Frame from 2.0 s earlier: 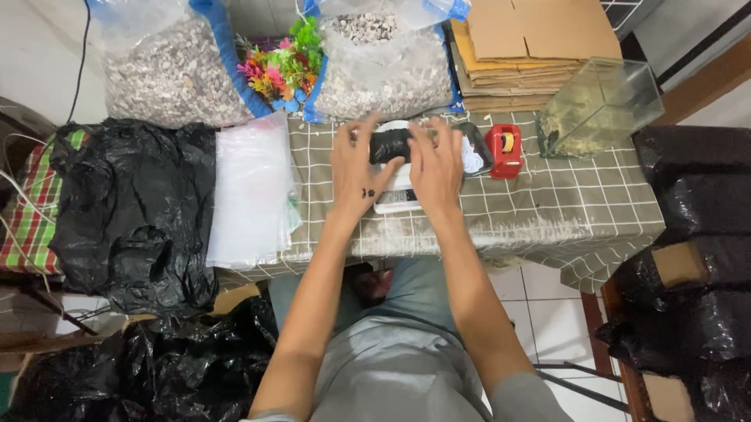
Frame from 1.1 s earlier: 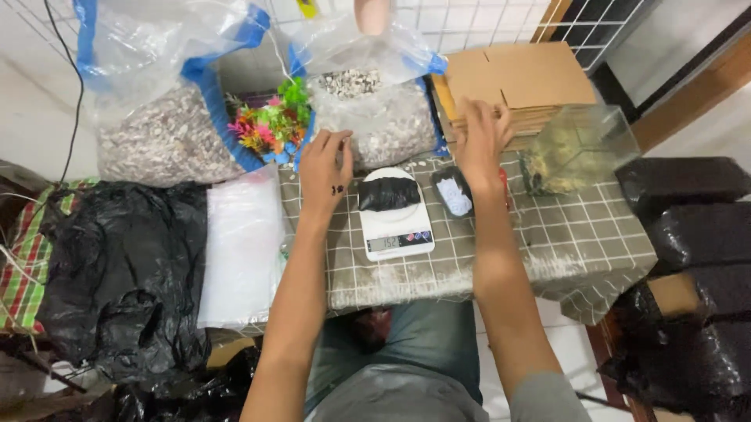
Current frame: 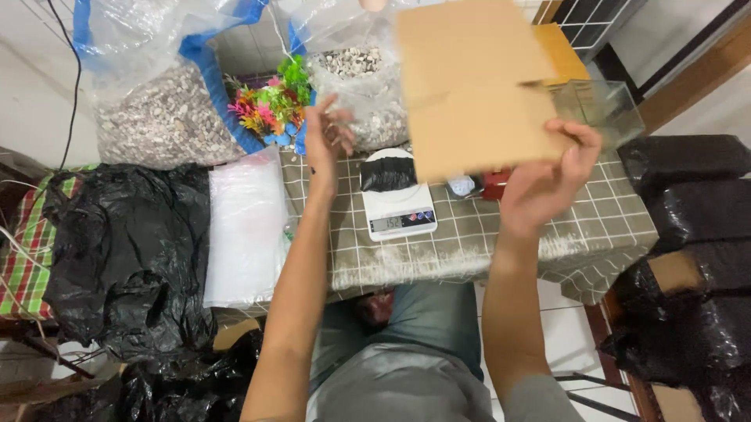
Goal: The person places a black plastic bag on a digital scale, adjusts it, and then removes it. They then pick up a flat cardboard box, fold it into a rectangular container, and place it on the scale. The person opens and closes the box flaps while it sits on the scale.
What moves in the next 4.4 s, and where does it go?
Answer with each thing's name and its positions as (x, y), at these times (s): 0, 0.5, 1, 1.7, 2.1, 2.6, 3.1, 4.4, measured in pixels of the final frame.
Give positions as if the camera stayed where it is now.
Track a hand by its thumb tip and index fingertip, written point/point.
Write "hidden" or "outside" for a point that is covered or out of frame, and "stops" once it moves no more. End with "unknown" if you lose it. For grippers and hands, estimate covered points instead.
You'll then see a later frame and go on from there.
brown cardboard box: (479, 89) (449, 232) (402, 225) (383, 244) (371, 249) (371, 252) (369, 252) (366, 227)
left hand: (306, 107)/(336, 96) (373, 186)/(349, 121) (320, 230)/(307, 206) (287, 268)/(297, 235) (287, 269)/(286, 235) (308, 262)/(299, 220) (313, 245)/(295, 206) (315, 250)/(307, 206)
right hand: (578, 148)/(573, 132) (563, 201)/(546, 178) (491, 208)/(514, 167) (444, 230)/(476, 175) (455, 204)/(435, 181) (447, 225)/(428, 186) (422, 223)/(422, 189) (447, 216)/(437, 157)

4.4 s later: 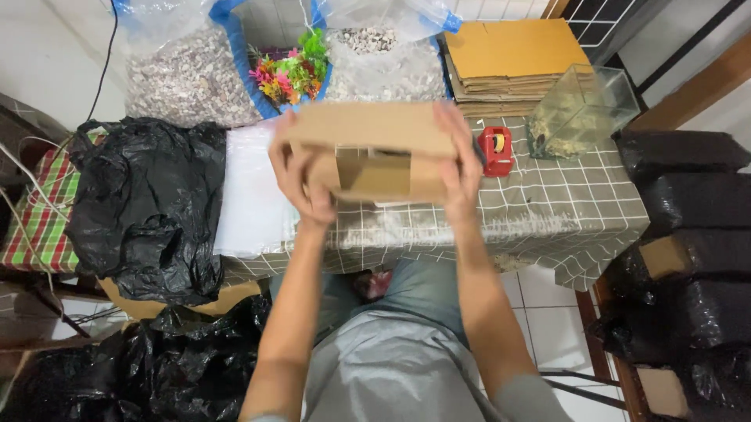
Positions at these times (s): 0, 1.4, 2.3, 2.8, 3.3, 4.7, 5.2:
brown cardboard box: (373, 152) (376, 99) (392, 91) (396, 87) (380, 78) (391, 97) (384, 111)
left hand: (324, 186)/(319, 150) (326, 118)/(317, 102) (357, 125)/(344, 114) (350, 123)/(325, 84) (324, 124)/(310, 88) (313, 119)/(311, 94) (312, 119)/(310, 96)
right hand: (448, 160)/(442, 109) (429, 118)/(437, 87) (448, 133)/(453, 90) (444, 116)/(466, 92) (425, 119)/(445, 89) (445, 122)/(454, 86) (430, 127)/(445, 65)

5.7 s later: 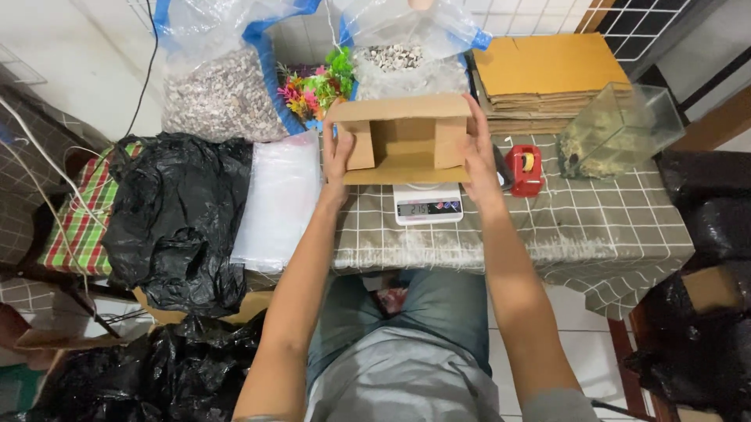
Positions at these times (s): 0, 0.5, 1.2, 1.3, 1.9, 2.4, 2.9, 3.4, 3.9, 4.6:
brown cardboard box: (402, 141) (419, 97) (360, 118) (361, 118) (419, 108) (428, 101) (425, 100) (405, 97) (408, 92) (401, 97)
left hand: (343, 129)/(330, 99) (374, 167)/(340, 108) (348, 142)/(312, 111) (348, 142)/(317, 115) (412, 193)/(379, 119) (405, 177)/(382, 119) (385, 193)/(379, 125) (372, 157)/(388, 132) (375, 158)/(385, 152) (381, 151)/(350, 127)
right hand: (463, 138)/(469, 94) (457, 138)/(486, 106) (418, 203)/(417, 137) (431, 199)/(419, 137) (447, 158)/(457, 120) (440, 158)/(457, 122) (445, 167)/(459, 116) (413, 165)/(458, 108) (452, 177)/(448, 101) (412, 166)/(448, 107)

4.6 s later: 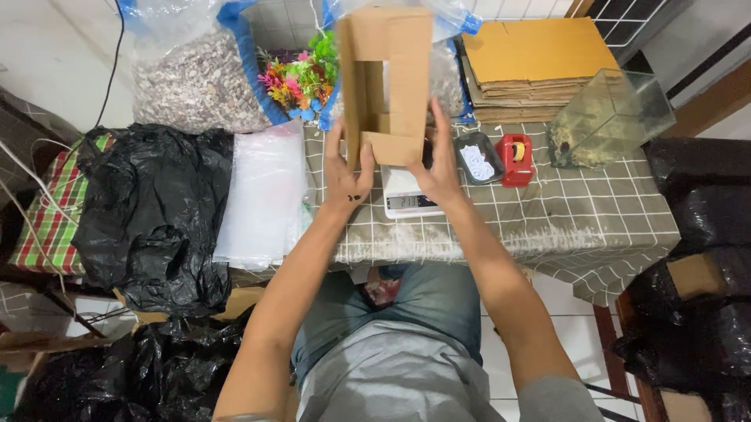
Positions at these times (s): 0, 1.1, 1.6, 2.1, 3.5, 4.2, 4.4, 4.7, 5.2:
brown cardboard box: (387, 88) (357, 176) (351, 184) (361, 199) (392, 190) (394, 187) (393, 187) (393, 191) (386, 196)
left hand: (368, 145)/(335, 120) (374, 164)/(336, 116) (355, 179)/(328, 138) (363, 183)/(335, 138) (384, 182)/(392, 135) (365, 193)/(397, 165) (366, 193)/(398, 169) (375, 191)/(396, 165) (360, 157)/(361, 122)
right hand: (401, 160)/(437, 98) (385, 219)/(400, 165) (356, 164)/(346, 134) (365, 170)/(357, 139) (387, 156)/(396, 145) (418, 147)/(420, 140) (419, 148)/(420, 142) (412, 153)/(418, 142) (393, 164)/(395, 145)

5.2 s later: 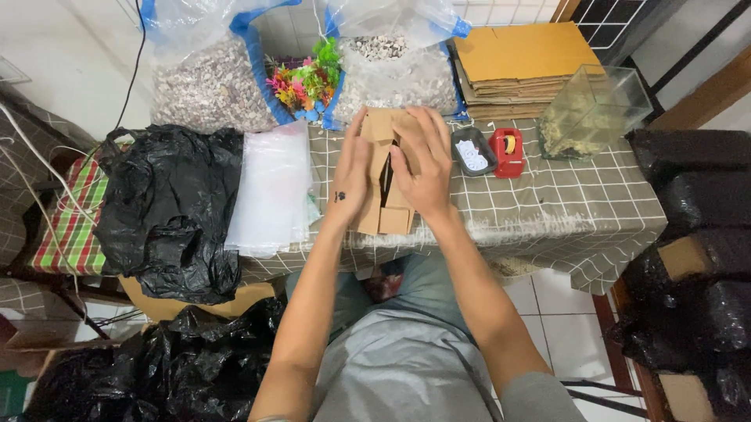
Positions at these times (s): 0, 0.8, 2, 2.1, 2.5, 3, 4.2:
brown cardboard box: (386, 171) (330, 134) (392, 169) (392, 168) (394, 173) (402, 155) (402, 174)
left hand: (363, 132)/(363, 105) (262, 124)/(236, 133) (329, 164)/(330, 147) (328, 165)/(333, 147) (333, 172)/(336, 149) (340, 169)/(324, 128) (358, 188)/(348, 173)
right hand: (393, 142)/(394, 124) (401, 182)/(416, 134) (441, 157)/(457, 121) (443, 156)/(457, 124) (447, 160)/(460, 131) (460, 171)/(480, 123) (467, 163)/(455, 162)

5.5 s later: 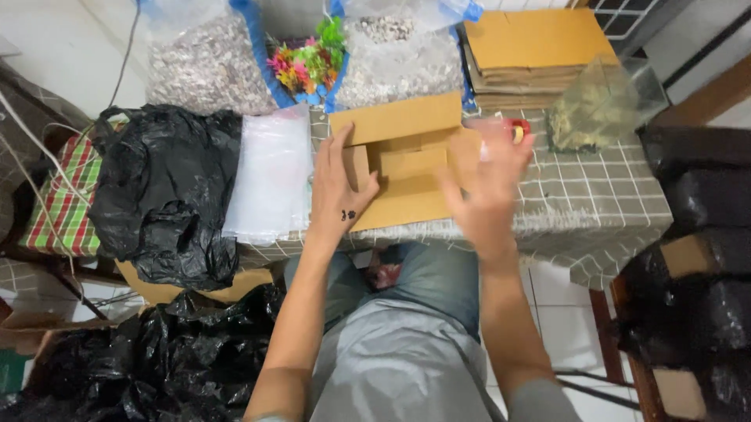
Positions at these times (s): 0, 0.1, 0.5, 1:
left hand: (374, 174)/(349, 120) (375, 176)/(351, 122) (323, 162)/(324, 137) (353, 155)/(345, 123)
right hand: (441, 164)/(457, 139) (398, 193)/(413, 136) (401, 211)/(422, 126) (397, 208)/(422, 125)

